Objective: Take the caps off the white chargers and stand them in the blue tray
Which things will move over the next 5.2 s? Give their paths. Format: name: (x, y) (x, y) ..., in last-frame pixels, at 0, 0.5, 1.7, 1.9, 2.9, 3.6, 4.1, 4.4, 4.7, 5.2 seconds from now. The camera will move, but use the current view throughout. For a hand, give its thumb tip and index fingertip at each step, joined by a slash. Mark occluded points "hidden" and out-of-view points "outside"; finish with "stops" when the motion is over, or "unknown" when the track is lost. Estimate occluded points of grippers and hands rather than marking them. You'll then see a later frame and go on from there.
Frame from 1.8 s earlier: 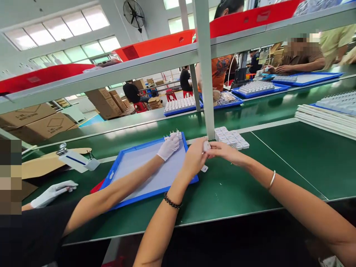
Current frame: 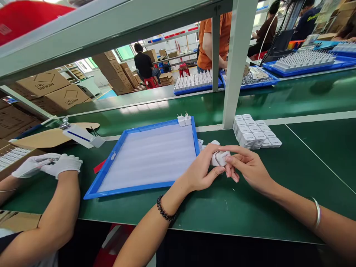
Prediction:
white charger: (219, 159) (219, 159) (221, 164) (219, 165) (190, 144) (188, 125) (188, 127) stops
white square charger cap: (222, 158) (222, 159) (223, 164) (220, 165) hidden hidden hidden hidden hidden hidden
left hand: (226, 169)/(227, 151) (226, 170)/(227, 153) (232, 173)/(230, 162) (232, 174)/(228, 165) (193, 139)/(193, 140) (188, 130)/(185, 125) (190, 134)/(186, 131) (211, 138)/(210, 133) (226, 168)/(226, 158) (224, 168)/(223, 161)
right hand: (224, 157)/(215, 151) (223, 158)/(213, 147) (229, 159)/(218, 146) (234, 162)/(220, 148) (219, 170)/(210, 153) (204, 211)/(191, 193) (208, 211)/(193, 190) (215, 175)/(207, 174) (277, 117)/(277, 112) (260, 132)/(264, 133)

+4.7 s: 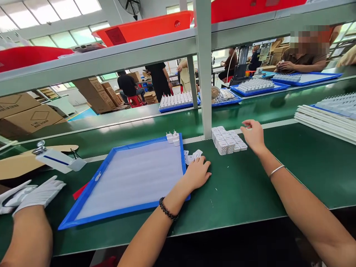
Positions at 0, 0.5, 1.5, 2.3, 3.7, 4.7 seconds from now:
plastic-wrapped pack of white caps: hidden (234, 137) (234, 137) (233, 136) (233, 136) (210, 160)
left hand: (210, 173)/(210, 165) (209, 173)/(207, 168) (207, 171)/(206, 165) (214, 159)/(199, 149) (218, 157)/(203, 145) (208, 161)/(211, 150)
right hand: (242, 128)/(242, 124) (233, 141)/(237, 141) (234, 141)/(239, 140) (234, 141)/(237, 139) (232, 142)/(237, 140) (206, 157)/(206, 161)

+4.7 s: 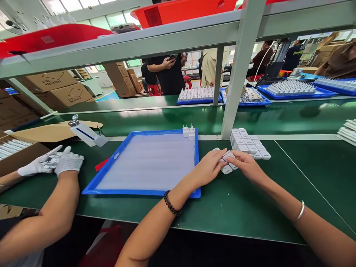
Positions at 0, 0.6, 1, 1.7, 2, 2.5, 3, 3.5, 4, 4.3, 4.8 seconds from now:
plastic-wrapped pack of white caps: (228, 162) (230, 160) (228, 160) (227, 166) (229, 162) (235, 153) (229, 162) (248, 143) (236, 148) (236, 155) (243, 145)
white square charger cap: hidden hidden (225, 143) (221, 151) (218, 150) (218, 152) hidden hidden hidden hidden hidden
left hand: (225, 162)/(230, 151) (228, 165)/(235, 154) (225, 158)/(226, 150) (218, 150)/(218, 160) (214, 149)/(217, 158) (220, 155)/(219, 152) (233, 159)/(227, 173) (219, 150)/(225, 164) (232, 163)/(230, 163) (231, 160)/(235, 178) (227, 153)/(230, 170)
right hand: (225, 158)/(223, 162) (228, 154)/(226, 163) (227, 159)/(226, 152) (230, 158)/(227, 154) (230, 156)/(228, 153) (234, 148)/(234, 144) (227, 158)/(227, 154) (249, 139)/(246, 135) (233, 148)/(232, 140) (233, 150)/(231, 146) (242, 143)/(243, 137)

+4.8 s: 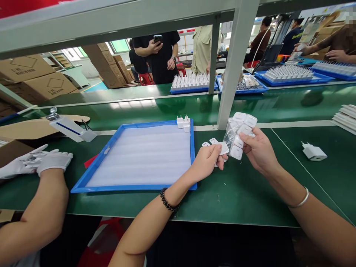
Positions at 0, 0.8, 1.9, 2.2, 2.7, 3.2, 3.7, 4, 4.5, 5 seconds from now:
plastic-wrapped pack of white caps: (240, 134) (224, 160) (249, 158) (230, 173) (228, 167) (232, 166) (233, 160) (226, 164) (228, 162) (229, 156)
left hand: (223, 144)/(226, 161) (220, 150)/(225, 142) (208, 144)/(206, 148) (224, 151)/(229, 142) (225, 152)/(224, 162) (214, 142)/(211, 160) (208, 143)/(201, 156) (214, 149)/(214, 145) (228, 152)/(223, 166) (207, 135)/(210, 149)
right hand: (238, 132)/(239, 126) (222, 148)/(221, 149) (241, 136)/(241, 140) (221, 153)/(223, 158) (220, 161)/(224, 162) (228, 156)/(234, 159) (224, 152)/(225, 149) (219, 163)/(224, 157) (222, 160)/(222, 160) (233, 152)/(233, 152)

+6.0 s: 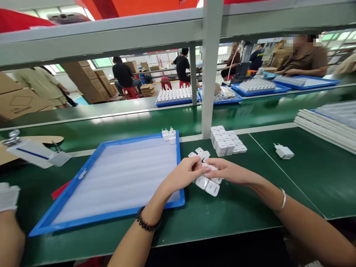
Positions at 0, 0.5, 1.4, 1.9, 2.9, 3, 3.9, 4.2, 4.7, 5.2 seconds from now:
plastic-wrapped pack of white caps: (208, 179) (215, 174) (209, 168) (212, 168) (217, 167) (215, 166) (219, 152) (223, 144) (221, 152) (214, 153)
left hand: (211, 166)/(197, 173) (202, 156)/(195, 169) (205, 158)/(201, 165) (209, 165)/(209, 162) (194, 157)/(193, 165) (196, 156)/(197, 164) (210, 169)/(217, 155) (198, 161)/(209, 169) (208, 165)/(201, 151) (209, 168)/(206, 160)
right hand: (204, 177)/(205, 174) (211, 172)/(214, 169) (207, 172)/(203, 167) (205, 169)/(209, 169) (217, 168)/(219, 167) (214, 167)/(218, 166) (213, 149)/(215, 151) (221, 139)/(222, 139) (225, 146)/(221, 141) (219, 146)/(219, 142)

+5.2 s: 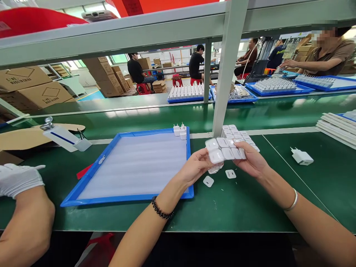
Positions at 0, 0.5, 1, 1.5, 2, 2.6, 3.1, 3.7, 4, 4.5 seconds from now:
plastic-wrapped pack of white caps: (225, 150) (227, 153) (223, 151) (223, 172) (228, 172) (223, 171) (226, 164) (219, 166) (219, 167) (222, 164)
left hand: (221, 163)/(217, 156) (218, 159)/(210, 155) (208, 152)/(207, 149) (215, 155)/(218, 149) (205, 144)/(206, 158) (216, 153)/(218, 147) (194, 138)/(201, 148) (212, 150)/(214, 148) (211, 150)/(208, 157) (205, 149)/(208, 147)
right hand: (231, 144)/(231, 140) (219, 156)/(221, 152) (226, 147)/(232, 147) (217, 161)/(220, 165) (221, 160)/(222, 164) (221, 154)/(221, 159) (227, 152)/(223, 153) (222, 157)/(215, 156) (222, 158)/(216, 157) (226, 150)/(220, 150)

